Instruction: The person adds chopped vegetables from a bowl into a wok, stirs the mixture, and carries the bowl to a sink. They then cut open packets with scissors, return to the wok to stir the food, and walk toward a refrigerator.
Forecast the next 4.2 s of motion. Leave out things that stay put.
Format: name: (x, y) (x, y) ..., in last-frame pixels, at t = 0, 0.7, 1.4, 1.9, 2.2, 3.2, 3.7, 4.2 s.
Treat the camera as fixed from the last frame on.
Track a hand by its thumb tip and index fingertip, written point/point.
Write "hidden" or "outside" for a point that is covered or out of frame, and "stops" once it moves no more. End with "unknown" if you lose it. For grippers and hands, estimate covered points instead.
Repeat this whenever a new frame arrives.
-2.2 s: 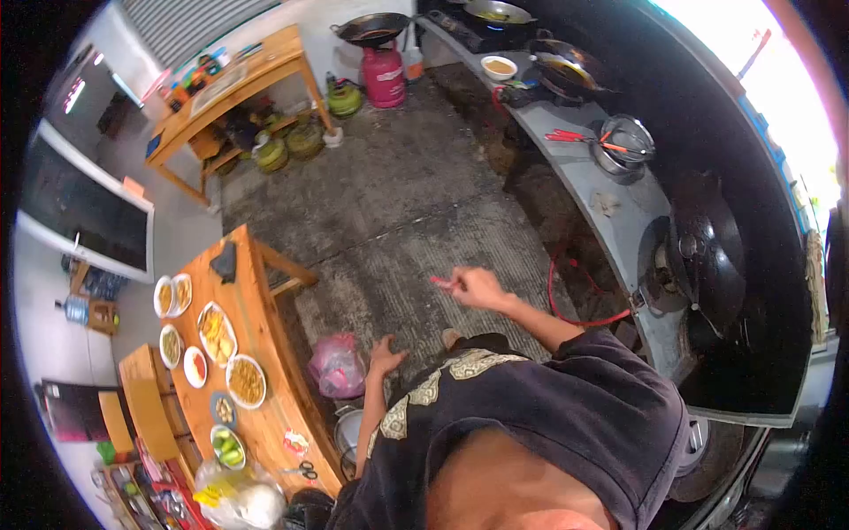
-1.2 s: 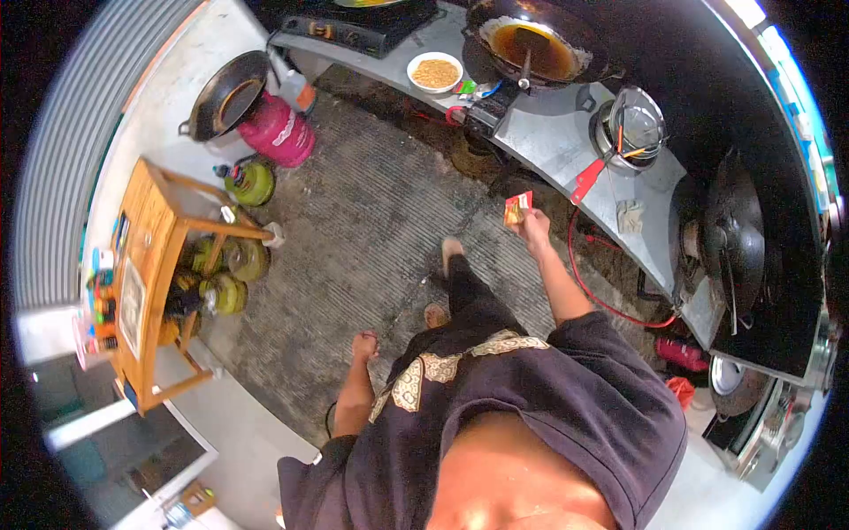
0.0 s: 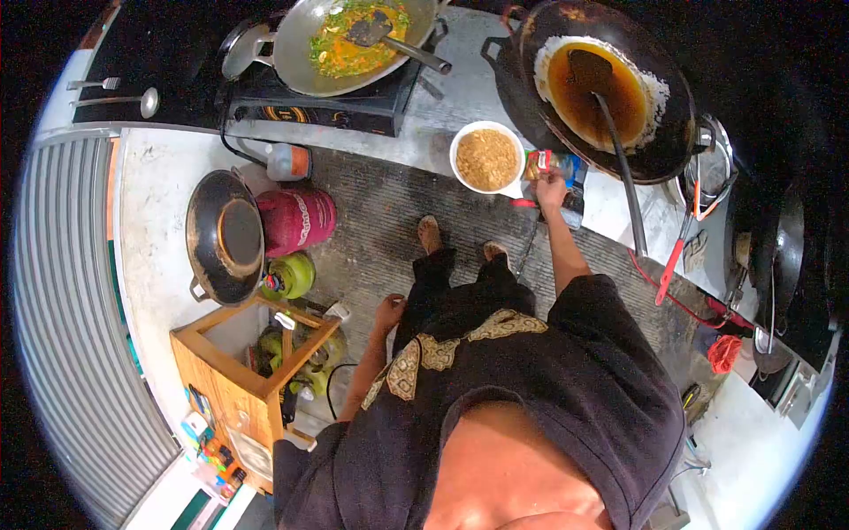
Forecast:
red seasoning packet: (540, 164) (523, 165) (505, 165) stops
white bowl of brown crumbled food: (487, 158) (489, 157) (469, 125) stops
long metal spatula: (395, 44) (395, 44) (395, 44) (381, 36) (367, 16) (368, 13) (363, 44) (374, 2)
left hand: (404, 299)/(401, 293) (361, 276)/(360, 273) (366, 272)/(363, 269) (331, 277)/(343, 233) (306, 296)/(301, 231) (290, 300)/(290, 239) stops
right hand: (544, 173)/(546, 170) (501, 182)/(516, 183) (463, 120)/(470, 123) (431, 56)/(418, 35) outside (399, 22)/(402, 17) (390, 27)/(399, 25) outside

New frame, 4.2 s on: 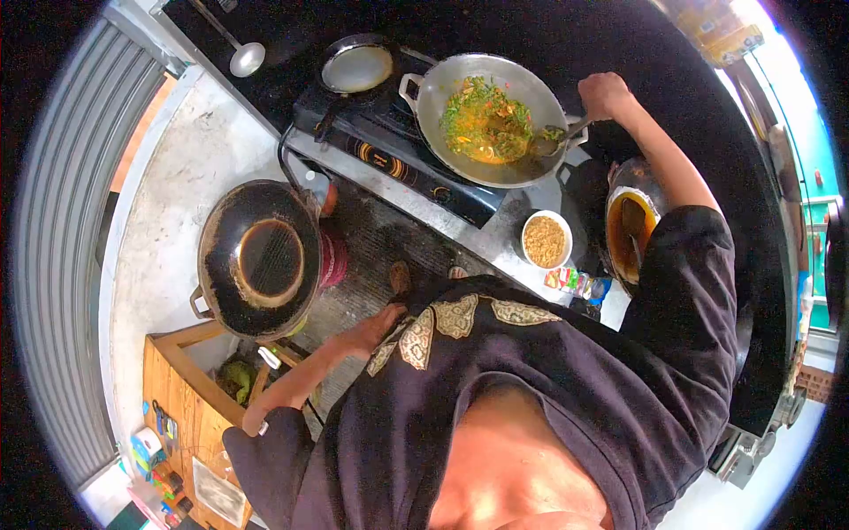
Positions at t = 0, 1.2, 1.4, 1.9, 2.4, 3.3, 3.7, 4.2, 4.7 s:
long metal spatula: (565, 134) (494, 85) (508, 109) (569, 144) (504, 148) (524, 139) (545, 151) (520, 106) (522, 121)
left hand: (396, 362)/(406, 308) (402, 365)/(410, 306) (404, 360)/(413, 303) (401, 360)/(406, 306) (399, 355)/(408, 302) (397, 286)/(395, 263) (388, 284)/(379, 278) (374, 316)/(369, 310) (360, 308)/(361, 305)
right hand: (593, 111)/(596, 100) (548, 77)/(534, 70) (570, 94)/(552, 84) (609, 126)/(607, 126) (545, 171)/(543, 162) (570, 160)/(570, 157) (584, 131)/(579, 126) (547, 116)/(548, 113) (535, 140)/(539, 126)

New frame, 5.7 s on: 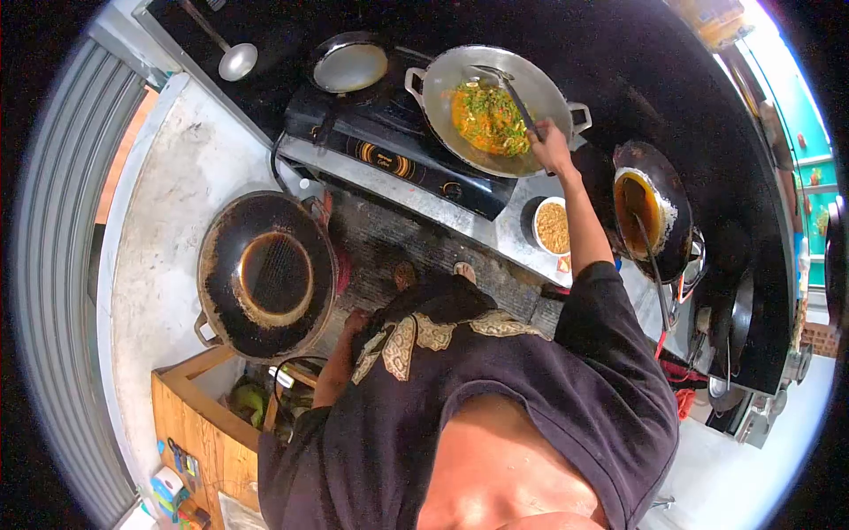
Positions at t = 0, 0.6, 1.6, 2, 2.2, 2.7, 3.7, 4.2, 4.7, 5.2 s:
long metal spatula: (517, 102) (558, 154) (528, 138) (532, 141) (507, 120) (496, 91) (510, 99) (526, 95) (562, 139) (553, 138)
right hand: (530, 131)/(539, 123) (594, 188)/(596, 175) (572, 155)/(574, 151) (585, 145)/(585, 145) (553, 129)/(553, 129) (525, 102)/(533, 111) (537, 131)/(540, 120) (554, 126)/(554, 110) (596, 176)/(600, 166) (584, 167)/(586, 156)

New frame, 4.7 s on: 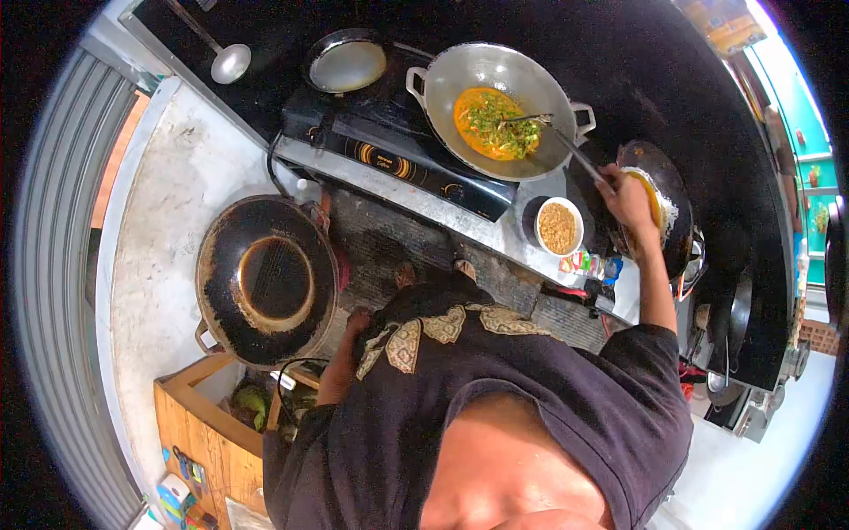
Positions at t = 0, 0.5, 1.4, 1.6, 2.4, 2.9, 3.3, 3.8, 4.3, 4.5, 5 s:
long metal spatula: (568, 143) (558, 142) (551, 122) (557, 135) (569, 128) (559, 99) (574, 122) (559, 133) (569, 110) (597, 100) (595, 106)
right hand: (603, 182)/(606, 171) (590, 172)/(592, 161) (588, 152)/(590, 142) (601, 166)/(602, 155) (624, 130)/(622, 124) (612, 113)/(607, 102) (611, 144)/(607, 131) (594, 163)/(596, 154) (597, 171)/(594, 177) (597, 183)/(597, 187) (585, 187)/(586, 199)

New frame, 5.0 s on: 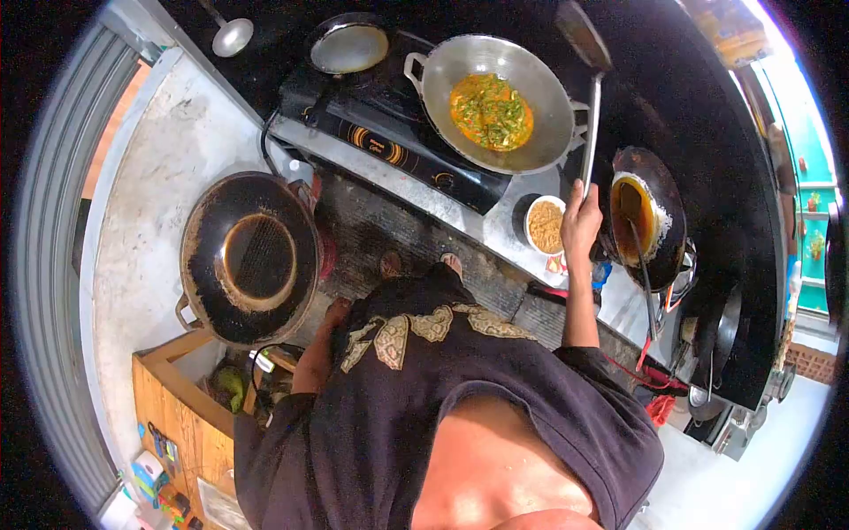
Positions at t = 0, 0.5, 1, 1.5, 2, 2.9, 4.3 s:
long metal spatula: (594, 103) (575, 127) (545, 142) (580, 123) (523, 134) (523, 156) (523, 156)
black stove knob: (443, 180) (443, 180) (443, 180) (443, 180) (443, 180) (441, 180) (411, 230)
left hand: (351, 300)/(351, 299) (350, 315)/(347, 313) (353, 305)/(350, 303) (356, 305)/(353, 303) (359, 305)/(355, 304) (352, 321)/(350, 321) (360, 296)/(339, 277)
right hand: (577, 183)/(578, 195) (552, 192)/(554, 198) (548, 202)/(552, 211) (575, 192)/(573, 203) (529, 187)/(538, 189) (449, 184)/(440, 201) (364, 284)/(356, 287)

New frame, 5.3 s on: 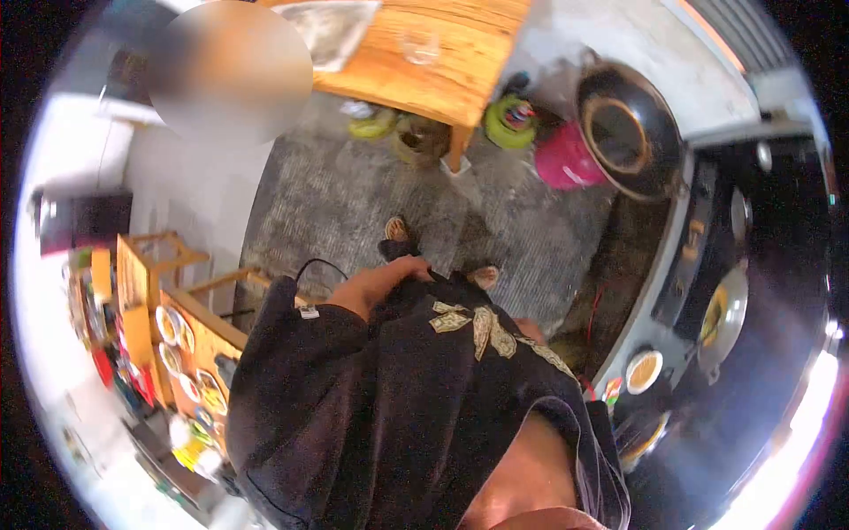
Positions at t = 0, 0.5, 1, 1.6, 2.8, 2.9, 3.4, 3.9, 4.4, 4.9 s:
clear drinking glass: (419, 46) (419, 46) (422, 42) (277, 6) (107, 189) (107, 197) (108, 235) (113, 266) (117, 271) (107, 234)
left hand: (429, 284)/(429, 275) (327, 226)/(327, 228) (317, 247)/(317, 247) (245, 162)/(249, 171) (104, 184)/(112, 183) (106, 190)/(113, 190) (100, 221)/(104, 218) (106, 221)/(113, 215) (113, 214)/(119, 211) (145, 204)/(149, 205)
right hand: (510, 319)/(511, 323) (411, 49)/(442, 13) (411, 47)/(432, 23) (270, 18)/outside (106, 197)/(106, 188) (106, 202)/(106, 194) (108, 236)/(106, 239) (114, 264)/(111, 271) (118, 270)/(114, 276) (107, 232)/(105, 238)

